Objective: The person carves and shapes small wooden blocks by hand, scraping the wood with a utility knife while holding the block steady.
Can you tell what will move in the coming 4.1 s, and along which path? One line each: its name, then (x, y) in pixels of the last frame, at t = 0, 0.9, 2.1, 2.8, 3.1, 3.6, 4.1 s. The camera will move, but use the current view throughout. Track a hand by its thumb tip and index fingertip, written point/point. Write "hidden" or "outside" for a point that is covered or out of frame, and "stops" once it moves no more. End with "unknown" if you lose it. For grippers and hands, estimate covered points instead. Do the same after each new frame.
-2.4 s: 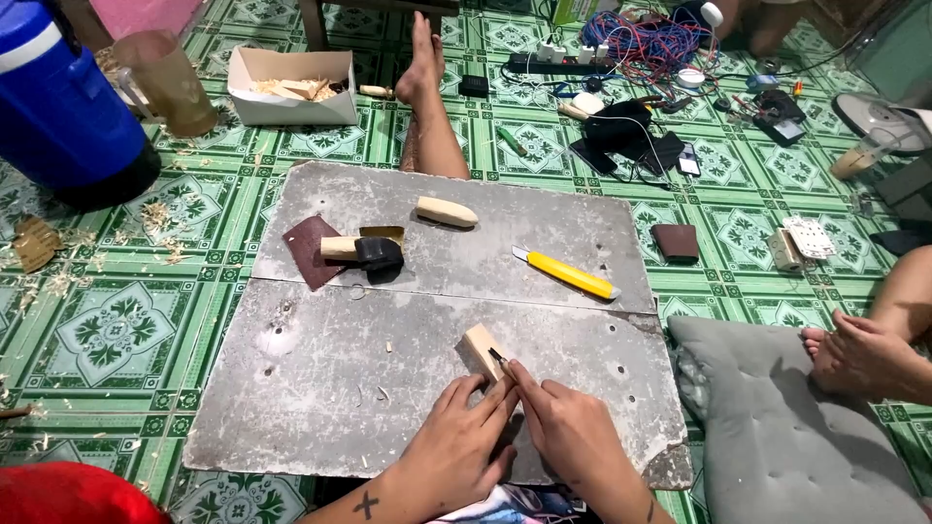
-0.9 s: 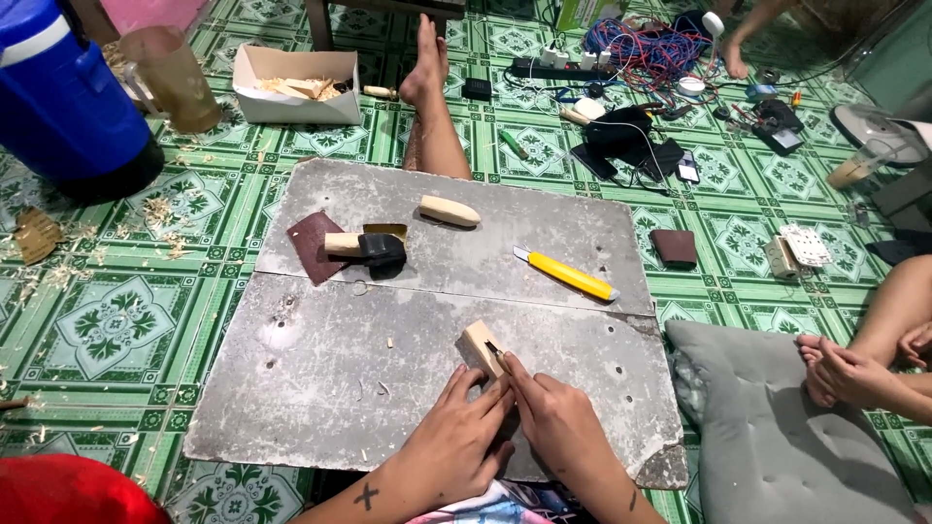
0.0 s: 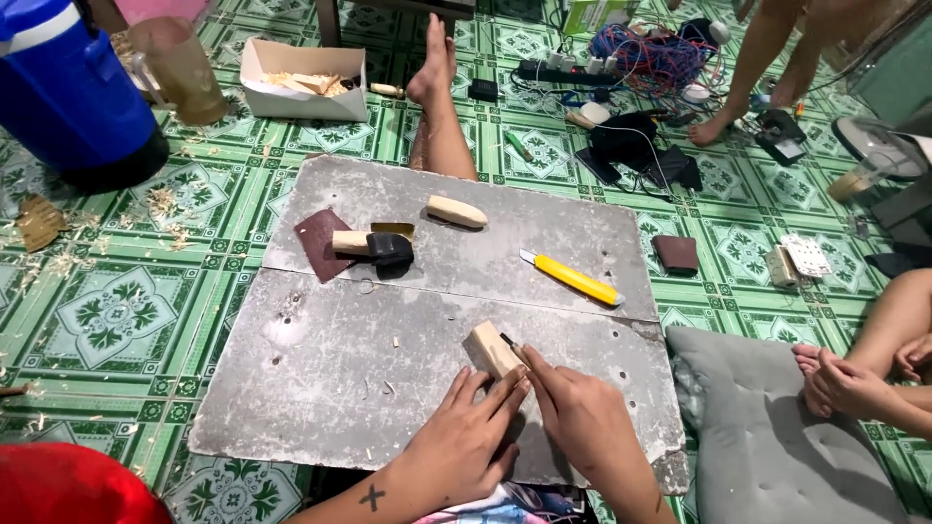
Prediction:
small wooden-handled carving chisel: (517, 352) (506, 355) (495, 348) stops
right hand: (536, 384)/(526, 347) (522, 391)/(513, 350) (510, 386)/(501, 349) (519, 386)/(509, 353) (527, 401)/(504, 343) (523, 391)/(514, 354) (516, 390)/(505, 348)

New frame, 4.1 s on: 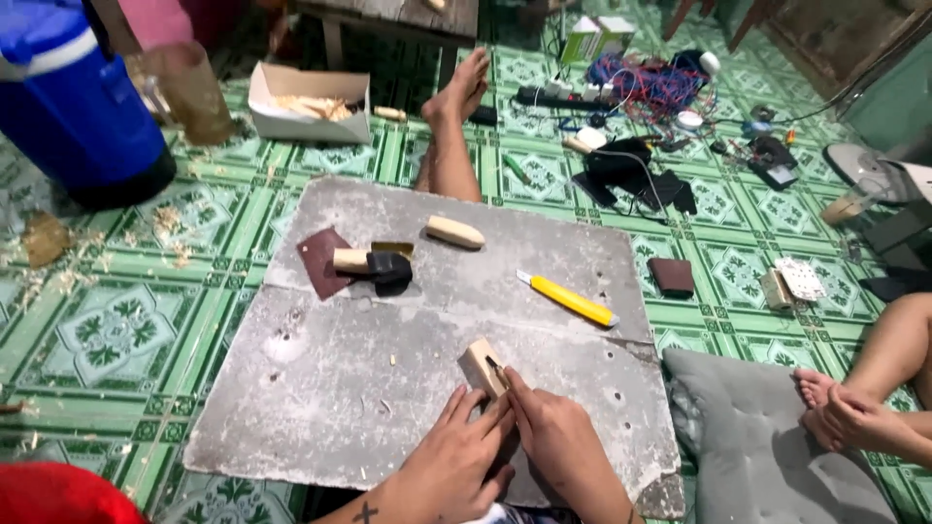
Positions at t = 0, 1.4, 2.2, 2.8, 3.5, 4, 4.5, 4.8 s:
small wooden-handled carving chisel: (499, 371) (497, 367) (491, 364) (489, 360) (485, 355) (486, 348) (493, 364) (491, 361)
right hand: (516, 410)/(506, 367) (517, 399)/(506, 362) (506, 404)/(496, 358) (500, 393)/(492, 355) (498, 399)/(493, 348) (498, 388)/(496, 343) (508, 397)/(501, 359) (507, 403)/(499, 353)

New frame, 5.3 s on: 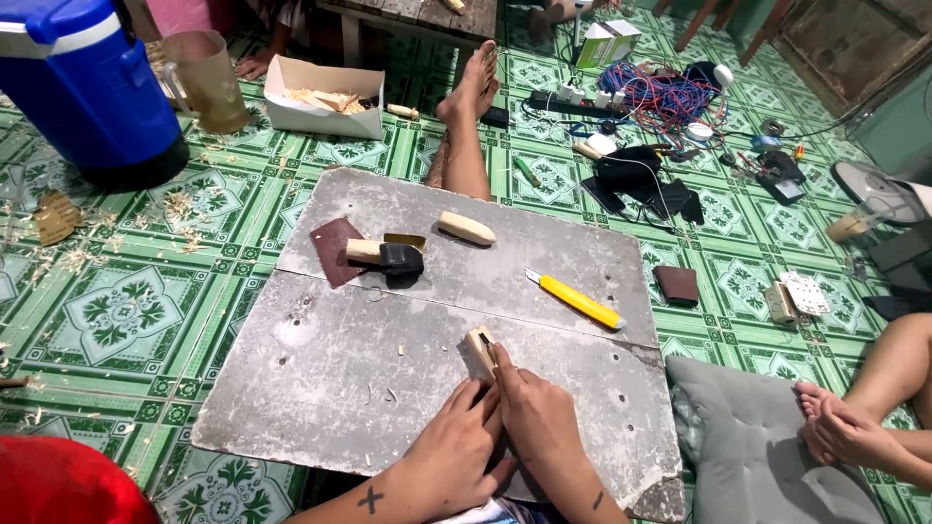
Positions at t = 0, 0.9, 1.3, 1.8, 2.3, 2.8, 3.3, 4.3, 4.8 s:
left hand: (512, 463)/(511, 403) (511, 464)/(506, 406) (510, 463)/(505, 405) (511, 461)/(507, 402) (514, 456)/(511, 396) (512, 457)/(509, 401) (513, 459)/(509, 393) (515, 465)/(503, 378) (512, 463)/(498, 380)

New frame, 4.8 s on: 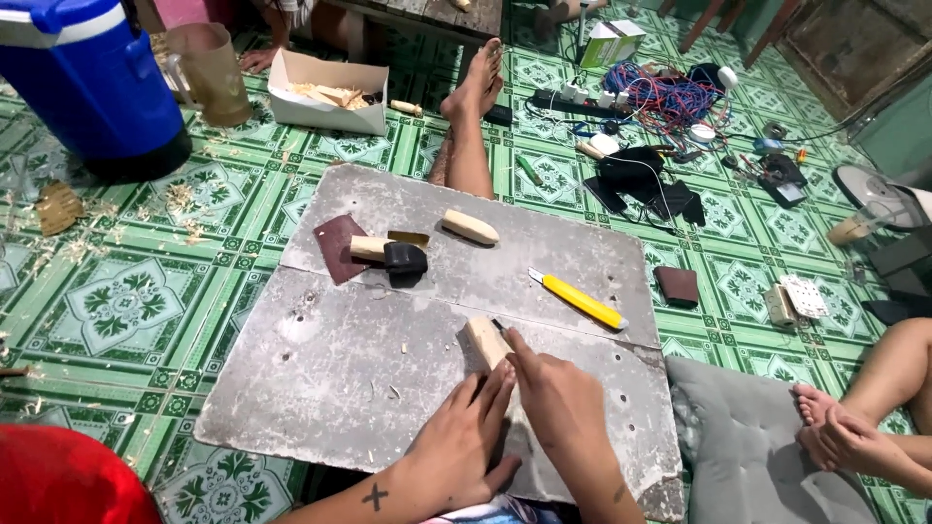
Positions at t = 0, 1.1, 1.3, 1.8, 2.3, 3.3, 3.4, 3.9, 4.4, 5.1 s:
rectangular wooden block: (486, 346) (487, 346) (484, 348) (485, 347) (495, 348) (498, 366) (497, 366) (492, 378) (485, 364) (474, 285)
small wooden-handled carving chisel: (501, 329) (512, 349) (496, 337) (509, 350) (549, 346) (538, 334) (538, 334) (536, 332) (484, 292) (507, 292)
yellow utility knife: (580, 300) (580, 300) (580, 300) (580, 300) (580, 300) (580, 300) (580, 300) (580, 300) (580, 300) (576, 274)
left hand: (517, 460)/(505, 377) (516, 462)/(507, 375) (519, 461)/(505, 384) (520, 463)/(509, 376) (513, 450)/(513, 380) (531, 437)/(520, 408) (530, 438)/(520, 404) (525, 425)/(504, 423) (451, 388)/(474, 331) (477, 314)/(489, 271)
right hand: (517, 371)/(511, 329) (522, 376)/(521, 346) (502, 364)/(506, 349) (527, 373)/(521, 346) (575, 364)/(561, 343) (562, 352)/(552, 334) (561, 352)/(552, 333) (560, 352)/(550, 335) (509, 306)/(508, 279) (572, 286)/(573, 267)

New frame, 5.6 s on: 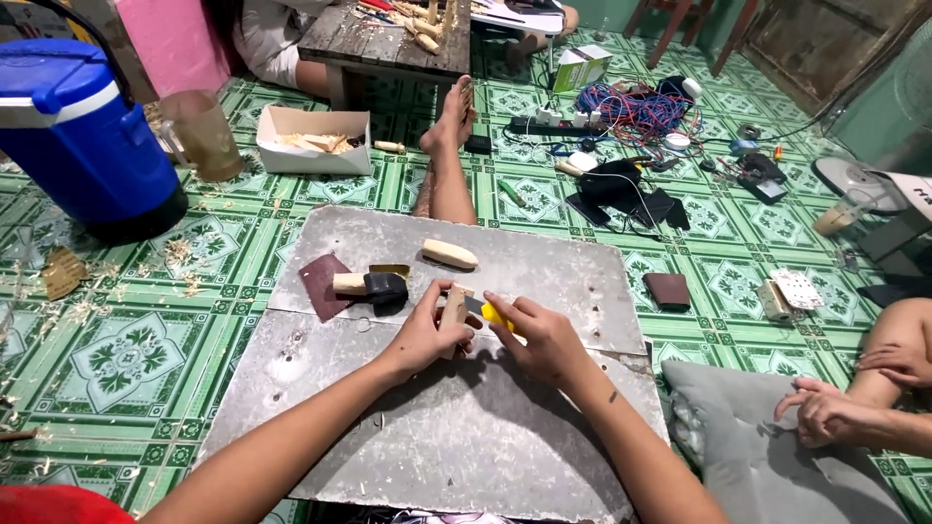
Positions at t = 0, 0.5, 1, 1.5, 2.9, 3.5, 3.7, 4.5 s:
yellow utility knife: (498, 316) (495, 319) (489, 318) (486, 316) (488, 316) (480, 329) (479, 326) (482, 314)
left hand: (466, 332)/(459, 290) (468, 337)/(460, 290) (484, 328)/(462, 316) (482, 321)/(453, 321) (479, 320)/(457, 304) (482, 340)/(471, 315) (482, 338)/(467, 318) (486, 318)/(459, 309)

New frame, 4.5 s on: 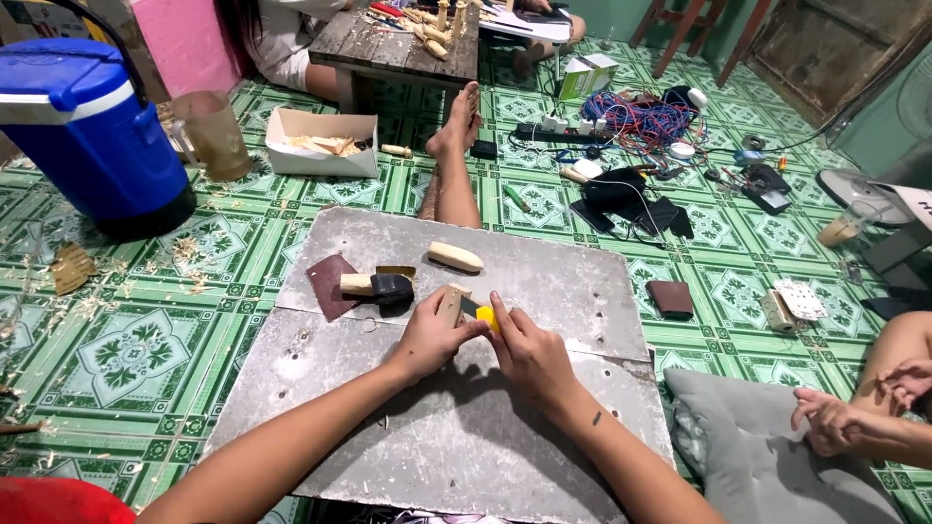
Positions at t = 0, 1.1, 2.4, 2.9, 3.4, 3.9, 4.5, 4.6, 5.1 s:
left hand: (492, 320)/(465, 311) (493, 334)/(473, 317) (492, 337)/(466, 316) (490, 329)/(470, 318) (483, 307)/(461, 309) (487, 330)/(468, 303) (485, 318)/(466, 304) (486, 314)/(466, 302) (471, 322)/(472, 287)

